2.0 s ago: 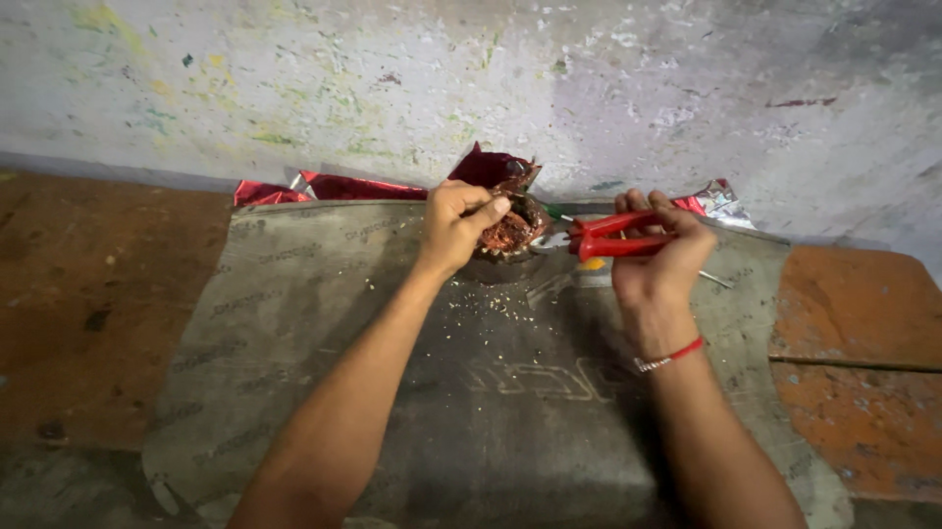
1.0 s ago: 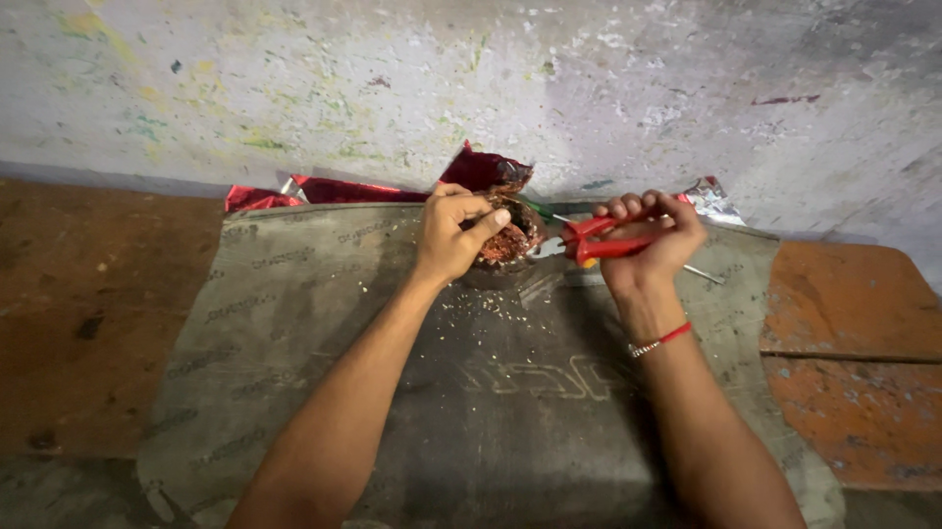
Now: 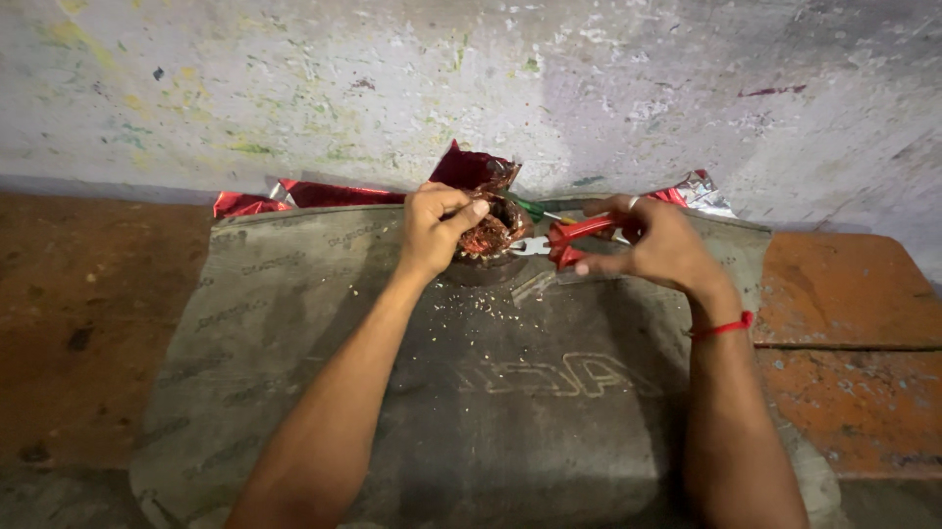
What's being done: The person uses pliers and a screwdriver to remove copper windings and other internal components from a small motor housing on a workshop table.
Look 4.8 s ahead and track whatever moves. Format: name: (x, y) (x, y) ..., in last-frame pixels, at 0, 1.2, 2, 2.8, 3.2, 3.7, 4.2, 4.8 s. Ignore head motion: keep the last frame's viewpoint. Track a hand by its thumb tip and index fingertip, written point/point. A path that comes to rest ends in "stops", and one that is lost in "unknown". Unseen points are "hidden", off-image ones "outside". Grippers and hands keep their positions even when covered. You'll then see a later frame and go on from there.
red-handled pliers: (571, 244) (581, 239) (557, 246) (553, 251) stops
left hand: (486, 206)/(471, 219) (465, 179)/(465, 203) (474, 192)/(454, 220) (484, 193)/(468, 218) (483, 198)/(479, 220) (484, 200)/(476, 222) stops
right hand: (588, 272)/(592, 217) (601, 267)/(567, 219) (574, 272)/(560, 230) (560, 270)/(545, 230) (563, 274)/(545, 231) (564, 274)/(545, 233) (564, 274)/(543, 230) (571, 278)/(546, 237)

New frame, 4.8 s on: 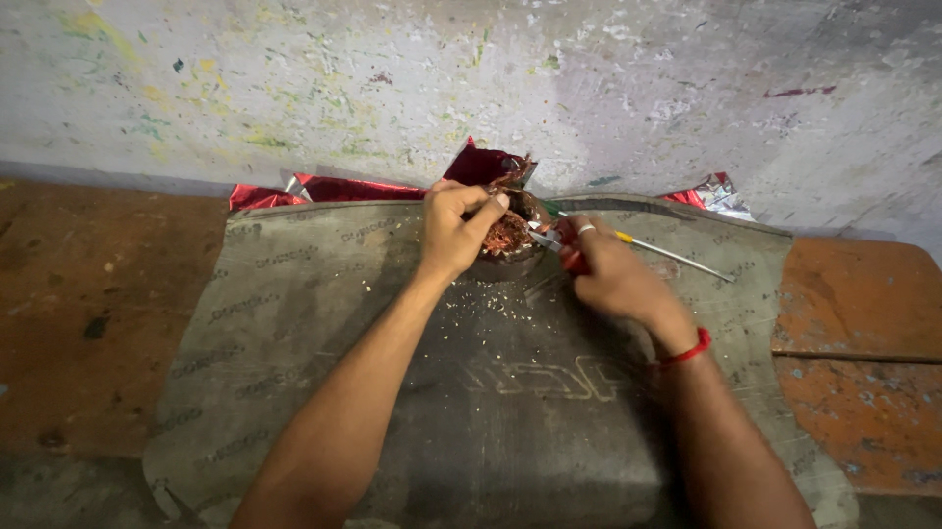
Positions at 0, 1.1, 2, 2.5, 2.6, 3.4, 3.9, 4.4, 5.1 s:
red-handled pliers: (570, 254) (577, 250) (574, 254) (571, 259) (571, 258) (627, 218) (580, 231) (571, 229) (577, 225)
motor stator with copper windings: (505, 237) (508, 235) (509, 237) (508, 238) (508, 238) (507, 234) (497, 223) stops
left hand: (504, 200)/(493, 215) (509, 197)/(498, 216) (511, 202)/(497, 223) (510, 202)/(493, 225) (511, 202)/(493, 224) (504, 191)/(490, 210) (481, 169)/(477, 202) (482, 192)/(481, 204) (482, 193)/(481, 218)
right hand: (586, 275)/(561, 234) (584, 265)/(587, 234) (576, 265)/(585, 243) (572, 263)/(582, 258) (571, 263)/(579, 258) (626, 233)/(613, 205) (552, 238)/(561, 235) (539, 225)/(563, 225) (578, 247)/(570, 210)

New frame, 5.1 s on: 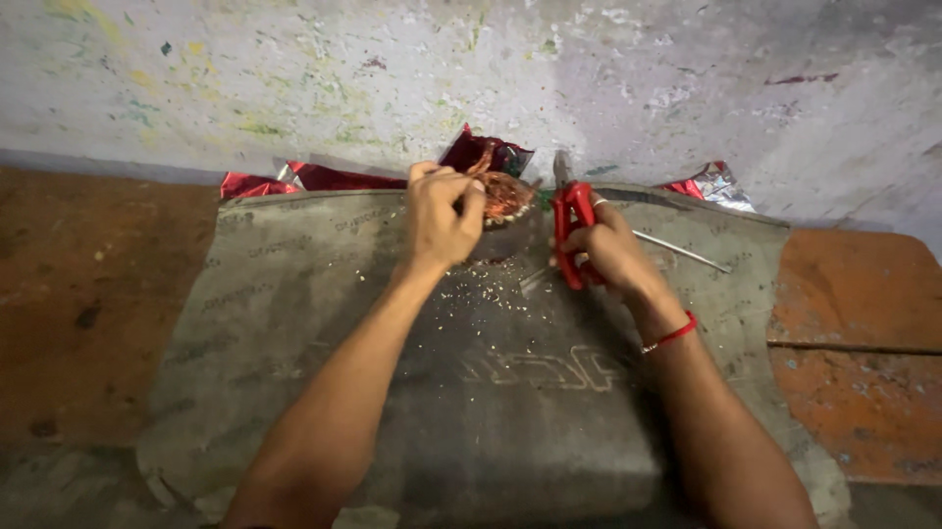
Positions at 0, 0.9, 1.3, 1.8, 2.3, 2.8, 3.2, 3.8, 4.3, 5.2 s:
red-handled pliers: (571, 217) (572, 237) (581, 235) (572, 247) (573, 238) (571, 239) (559, 230) (565, 235) (572, 241) (569, 243)
left hand: (476, 184)/(475, 210) (464, 183)/(455, 214) (463, 187)/(451, 215) (472, 194)/(461, 215) (463, 185)/(449, 210) (467, 190)/(456, 216) (463, 187)/(451, 217) (461, 189)/(451, 211) (472, 197)/(459, 219) (469, 198)/(460, 218)
right hand: (571, 240)/(564, 203) (576, 249)/(553, 205) (597, 252)/(562, 208) (594, 264)/(553, 218) (603, 274)/(562, 202) (585, 285)/(560, 231) (571, 259)/(535, 197) (574, 252)/(544, 201) (587, 245)/(549, 212) (585, 249)/(550, 214)

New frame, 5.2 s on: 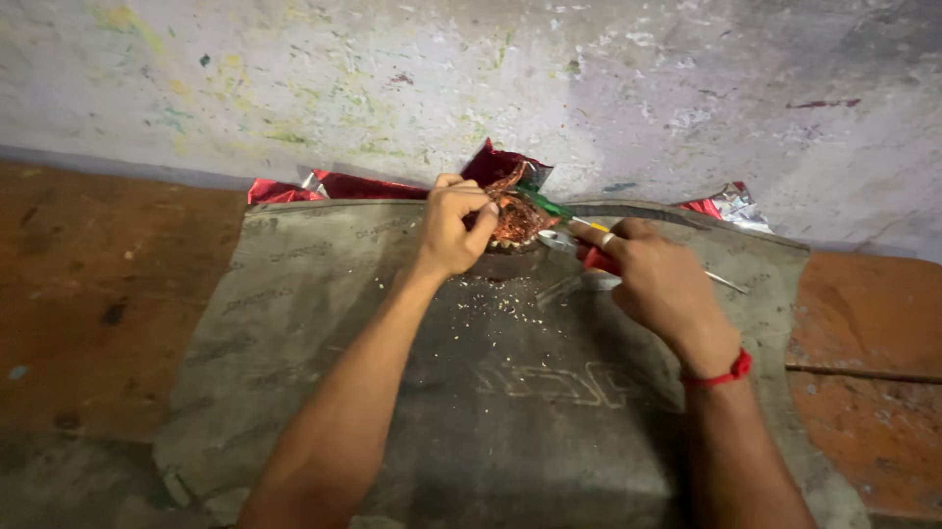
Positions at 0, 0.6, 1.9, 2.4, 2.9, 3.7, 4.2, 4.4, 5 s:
red-handled pliers: (593, 256) (592, 253) (596, 253) (591, 251) (607, 237) (584, 245) (583, 253) (576, 248) (578, 256)
left hand: (493, 207)/(483, 227) (492, 207)/(480, 226) (492, 204)/(478, 228) (490, 203)/(480, 227) (483, 192)/(471, 213) (485, 195)/(474, 225) (481, 192)/(470, 212) (479, 191)/(468, 214) (482, 195)/(471, 223)
right hand: (610, 262)/(575, 226) (605, 255)/(569, 223) (602, 252)/(575, 224) (614, 260)/(582, 226) (623, 260)/(600, 210) (606, 282)/(581, 250) (586, 292)/(557, 229) (579, 295)/(546, 225) (587, 291)/(564, 206)

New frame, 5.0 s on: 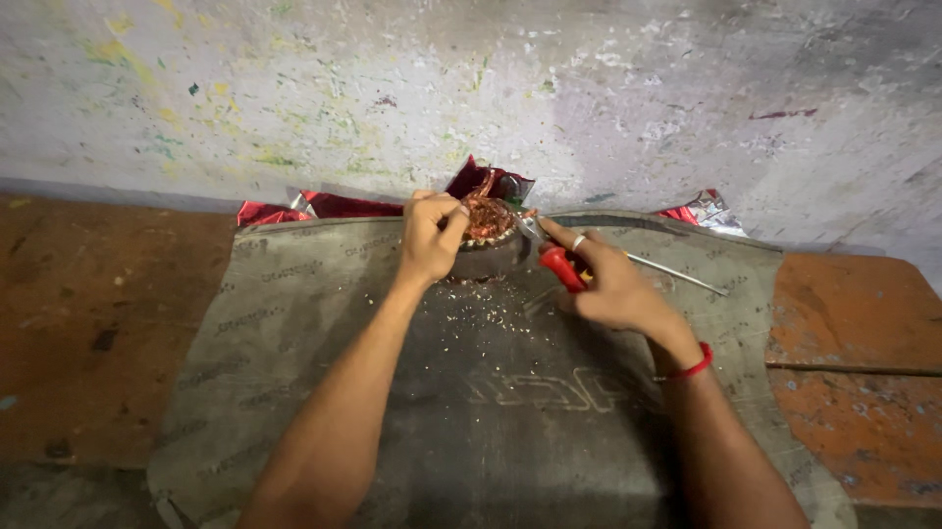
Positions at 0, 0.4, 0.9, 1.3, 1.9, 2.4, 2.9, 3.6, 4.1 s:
red-handled pliers: (559, 264) (568, 271) (573, 275) (576, 275) (576, 274) (576, 273) (571, 268) (564, 273) (562, 273)
left hand: (466, 210)/(456, 238) (468, 214)/(457, 239) (478, 224)/(466, 242) (480, 227)/(469, 244) (480, 223)/(467, 245) (479, 224)/(467, 244) (466, 213)/(462, 237) (470, 219)/(457, 239) (471, 222)/(464, 240)
right hand: (569, 298)/(544, 218) (577, 291)/(541, 229) (598, 301)/(543, 235) (599, 296)/(543, 239) (598, 294)/(546, 238) (595, 288)/(544, 237) (587, 290)/(537, 230) (573, 296)/(535, 238) (577, 298)/(535, 239)

